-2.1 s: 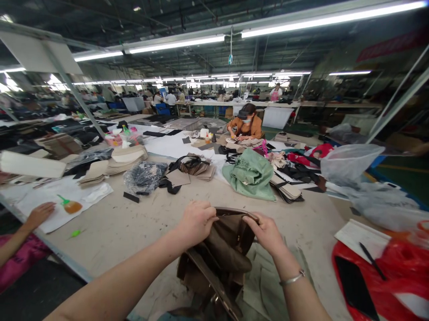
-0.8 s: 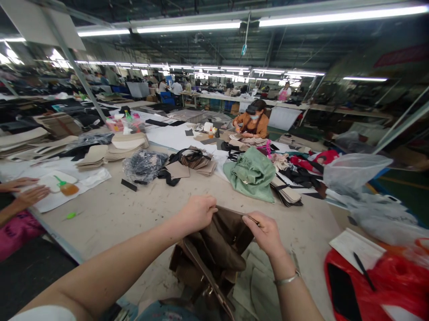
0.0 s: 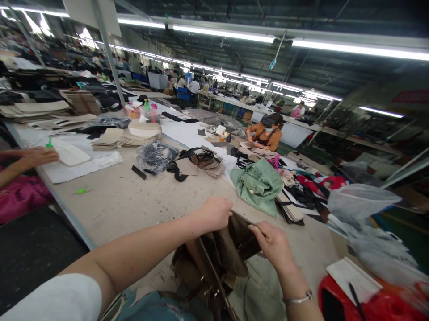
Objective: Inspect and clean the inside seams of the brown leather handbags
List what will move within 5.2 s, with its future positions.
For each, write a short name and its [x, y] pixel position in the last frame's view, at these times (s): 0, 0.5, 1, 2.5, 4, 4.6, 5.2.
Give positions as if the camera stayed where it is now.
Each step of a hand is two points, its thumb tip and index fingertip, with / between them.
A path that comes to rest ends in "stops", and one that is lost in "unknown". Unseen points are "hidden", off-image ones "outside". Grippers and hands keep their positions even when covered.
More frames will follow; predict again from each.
brown leather handbag: [214, 259] [212, 262] [211, 259] [208, 261] [212, 265] [218, 266] [215, 268]
left hand: [231, 213]/[228, 214] [233, 215]/[231, 214] [235, 218]/[233, 213] [227, 217]/[222, 219] [229, 217]/[224, 216] [204, 247]/[214, 210] [228, 223]/[230, 216]
right hand: [253, 227]/[254, 234] [254, 235]/[257, 246] [245, 225]/[250, 236] [244, 238]/[251, 249] [232, 235]/[244, 244] [238, 225]/[244, 235] [239, 230]/[246, 241]

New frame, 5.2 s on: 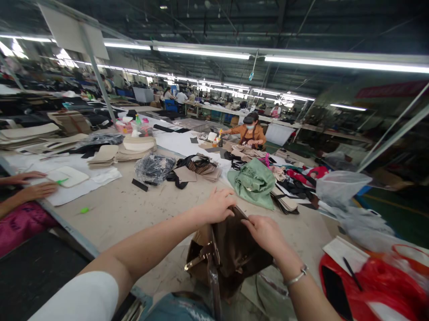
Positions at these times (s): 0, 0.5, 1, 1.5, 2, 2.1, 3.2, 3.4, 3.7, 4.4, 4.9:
brown leather handbag: [228, 254] [227, 248] [227, 246] [228, 245] [222, 242] [226, 242] [228, 244] [230, 242] [225, 242] [230, 247] [230, 248]
left hand: [233, 215]/[234, 208] [234, 209]/[229, 208] [235, 207]/[230, 207] [233, 218]/[237, 195] [204, 205]/[224, 188] [211, 210]/[228, 193] [230, 203]/[227, 203] [229, 203]/[229, 200] [212, 205]/[220, 196] [227, 207]/[229, 205] [227, 205]/[228, 207]
right hand: [244, 219]/[250, 228] [244, 219]/[251, 229] [242, 219]/[251, 230] [242, 212]/[247, 219] [242, 215]/[248, 221] [242, 215]/[248, 221] [236, 210]/[238, 210] [236, 206]/[241, 213] [239, 209]/[245, 215] [242, 212]/[247, 218] [240, 212]/[245, 219]

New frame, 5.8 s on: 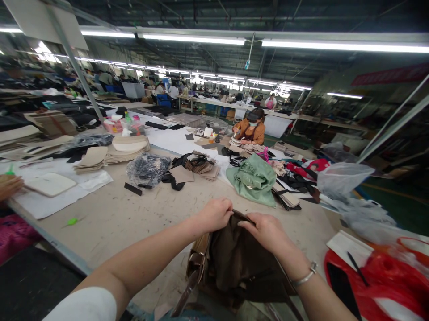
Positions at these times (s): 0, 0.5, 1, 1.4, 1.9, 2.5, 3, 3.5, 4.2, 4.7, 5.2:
brown leather handbag: [235, 262] [234, 261] [236, 264] [238, 264] [239, 260] [239, 258] [239, 259] [233, 256] [232, 262] [230, 253] [232, 259]
left hand: [230, 212]/[230, 213] [225, 214]/[228, 203] [229, 212]/[229, 211] [231, 212]/[231, 213] [229, 209]/[230, 210] [231, 209]/[231, 209] [234, 208]/[235, 209] [230, 215]/[235, 203] [226, 211]/[229, 209] [227, 208]/[230, 208] [225, 212]/[232, 213]
right hand: [242, 222]/[247, 225] [239, 215]/[243, 220] [239, 215]/[244, 219] [240, 215]/[245, 220] [240, 213]/[244, 219] [241, 213]/[245, 218] [243, 211]/[244, 219] [237, 211]/[241, 217] [236, 212]/[240, 218] [236, 214]/[239, 219] [241, 212]/[243, 218]

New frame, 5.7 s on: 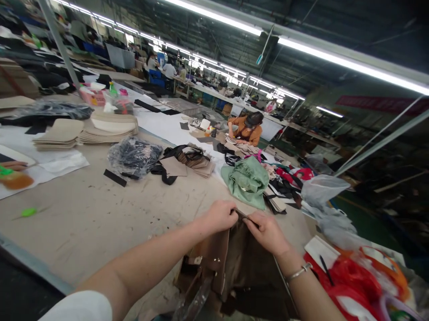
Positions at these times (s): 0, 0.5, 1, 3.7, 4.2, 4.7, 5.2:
brown leather handbag: [236, 272] [232, 266] [234, 261] [246, 267] [238, 274] [231, 281] [230, 280]
left hand: [234, 213]/[236, 214] [236, 211]/[239, 214] [237, 211]/[241, 214] [244, 193]/[235, 191] unknown

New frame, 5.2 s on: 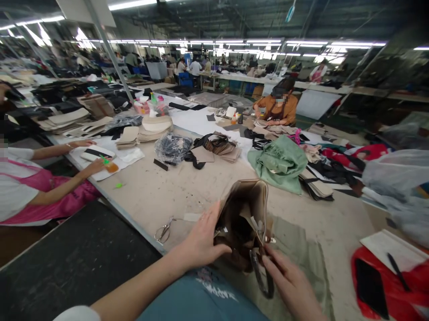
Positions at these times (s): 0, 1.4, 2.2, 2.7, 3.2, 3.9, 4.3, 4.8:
brown leather handbag: [241, 230] [239, 220] [239, 219] [239, 217] [238, 216] [242, 216] stops
left hand: [230, 252]/[219, 202] [217, 224]/[223, 216] [214, 217]/[216, 214] [214, 216]/[216, 214] [212, 214]/[213, 219] [222, 211]/[222, 204] [218, 199]/[212, 209] [219, 198]/[212, 210]
right hand: [269, 258]/[264, 248] [230, 224]/[227, 225] [231, 198]/[232, 202] [230, 194]/[228, 187] [229, 193]/[226, 190] [230, 189]/[230, 192] [236, 196]/[230, 185] [243, 184]/[241, 189]

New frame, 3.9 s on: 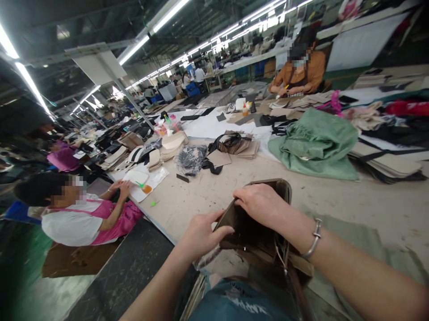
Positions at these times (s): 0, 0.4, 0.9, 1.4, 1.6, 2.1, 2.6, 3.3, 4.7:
left hand: [232, 228]/[233, 219] [228, 212]/[224, 224] [229, 212]/[223, 225] [228, 212]/[223, 225] [228, 211]/[222, 224] [229, 213]/[224, 223] [239, 200]/[232, 206] [238, 198]/[232, 208] [246, 189]/[242, 195]
right hand: [239, 200]/[241, 202] [246, 208]/[237, 196] [252, 192]/[253, 197] [250, 191]/[248, 193] [249, 190]/[248, 193] [250, 189]/[250, 193] [250, 188]/[250, 193] [261, 190]/[263, 194] [258, 190]/[261, 187]

